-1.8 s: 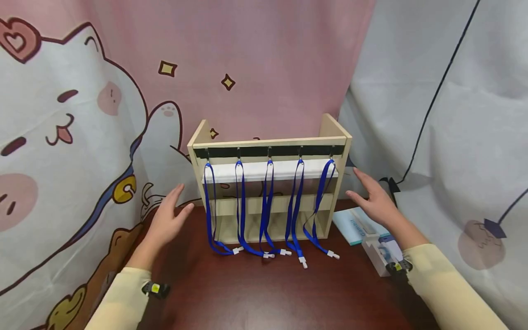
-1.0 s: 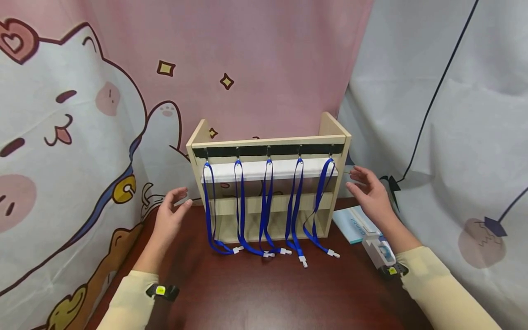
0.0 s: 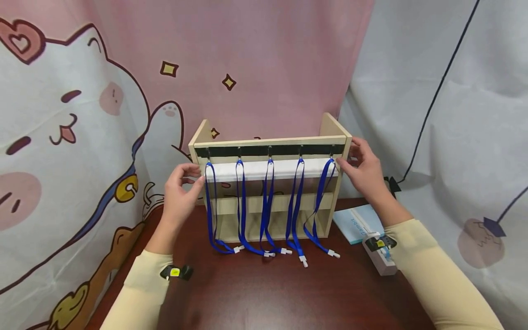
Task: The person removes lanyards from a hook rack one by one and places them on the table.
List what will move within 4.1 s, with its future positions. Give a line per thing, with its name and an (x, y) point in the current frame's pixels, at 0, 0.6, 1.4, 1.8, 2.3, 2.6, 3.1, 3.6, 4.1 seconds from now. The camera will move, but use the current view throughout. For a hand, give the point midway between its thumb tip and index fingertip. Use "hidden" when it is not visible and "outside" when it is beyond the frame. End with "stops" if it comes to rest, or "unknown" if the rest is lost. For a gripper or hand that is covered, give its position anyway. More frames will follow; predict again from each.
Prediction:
blue lanyard with white clip: (210, 214) (209, 214) (213, 206) (200, 200) (162, 188) (159, 180) (154, 172) (150, 179) (160, 188)
left hand: (206, 172) (213, 165) (208, 155) (190, 138) (153, 126) (149, 122) (142, 116) (146, 127) (153, 147)

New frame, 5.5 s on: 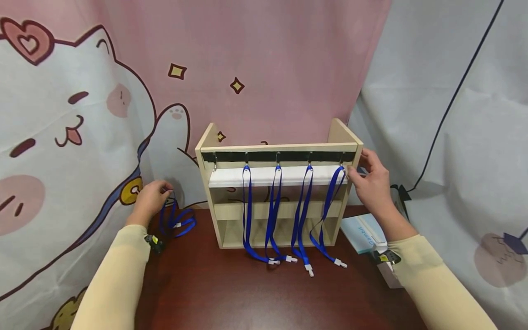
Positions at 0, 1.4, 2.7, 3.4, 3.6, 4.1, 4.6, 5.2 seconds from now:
blue lanyard with white clip: (177, 218) (179, 222) (180, 233) stops
left hand: (176, 191) (181, 211) (195, 194) (239, 184) (244, 179) (251, 171) (251, 172) (244, 163)

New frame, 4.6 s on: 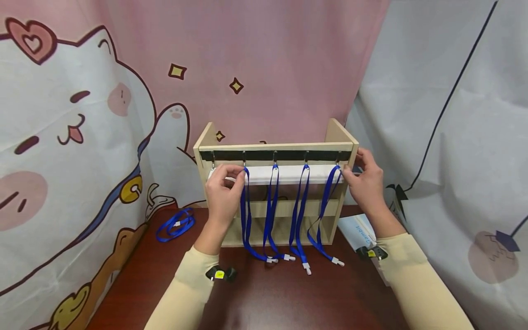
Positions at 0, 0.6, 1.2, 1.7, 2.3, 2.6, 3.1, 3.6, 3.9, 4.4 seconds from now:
blue lanyard with white clip: (247, 219) (249, 217) (208, 211) (194, 205) (136, 211) (124, 210) (118, 204) (122, 219) (133, 219) (156, 232)
left hand: (249, 170) (241, 161) (209, 148) (172, 144) (117, 141) (94, 142) (83, 143) (99, 157) (110, 165) (128, 180)

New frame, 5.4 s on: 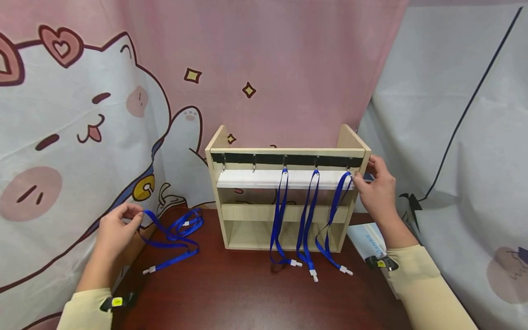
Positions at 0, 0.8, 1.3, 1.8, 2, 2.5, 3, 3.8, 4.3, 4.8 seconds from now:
blue lanyard with white clip: (172, 245) (177, 251) (181, 255) stops
left hand: (147, 213) (165, 233) (171, 243) (172, 251) (173, 251) (178, 244) (208, 217) (281, 183) (287, 180) (288, 177)

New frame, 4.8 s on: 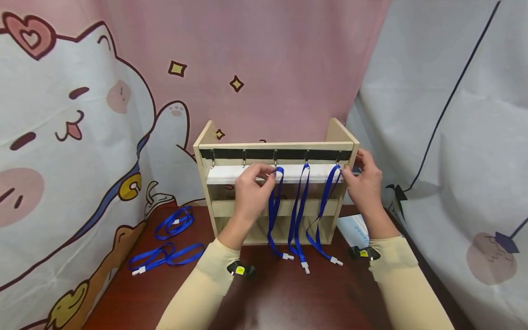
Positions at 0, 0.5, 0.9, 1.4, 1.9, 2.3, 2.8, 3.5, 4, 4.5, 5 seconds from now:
blue lanyard with white clip: (273, 215) (270, 214) (259, 217) (246, 219) (214, 223) (186, 226) (179, 232) (192, 250) (192, 271) (194, 279) (195, 286)
left hand: (279, 172) (277, 165) (266, 159) (243, 158) (210, 162) (177, 164) (162, 174) (172, 202) (172, 229) (181, 244) (193, 253)

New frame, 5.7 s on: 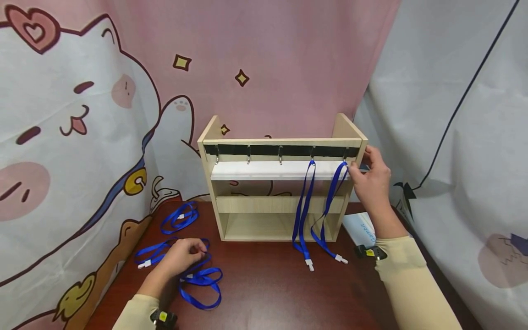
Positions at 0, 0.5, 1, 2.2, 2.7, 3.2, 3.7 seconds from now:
left hand: (209, 255) (211, 255) (219, 245) (317, 167) (319, 165) (321, 165) (319, 155)

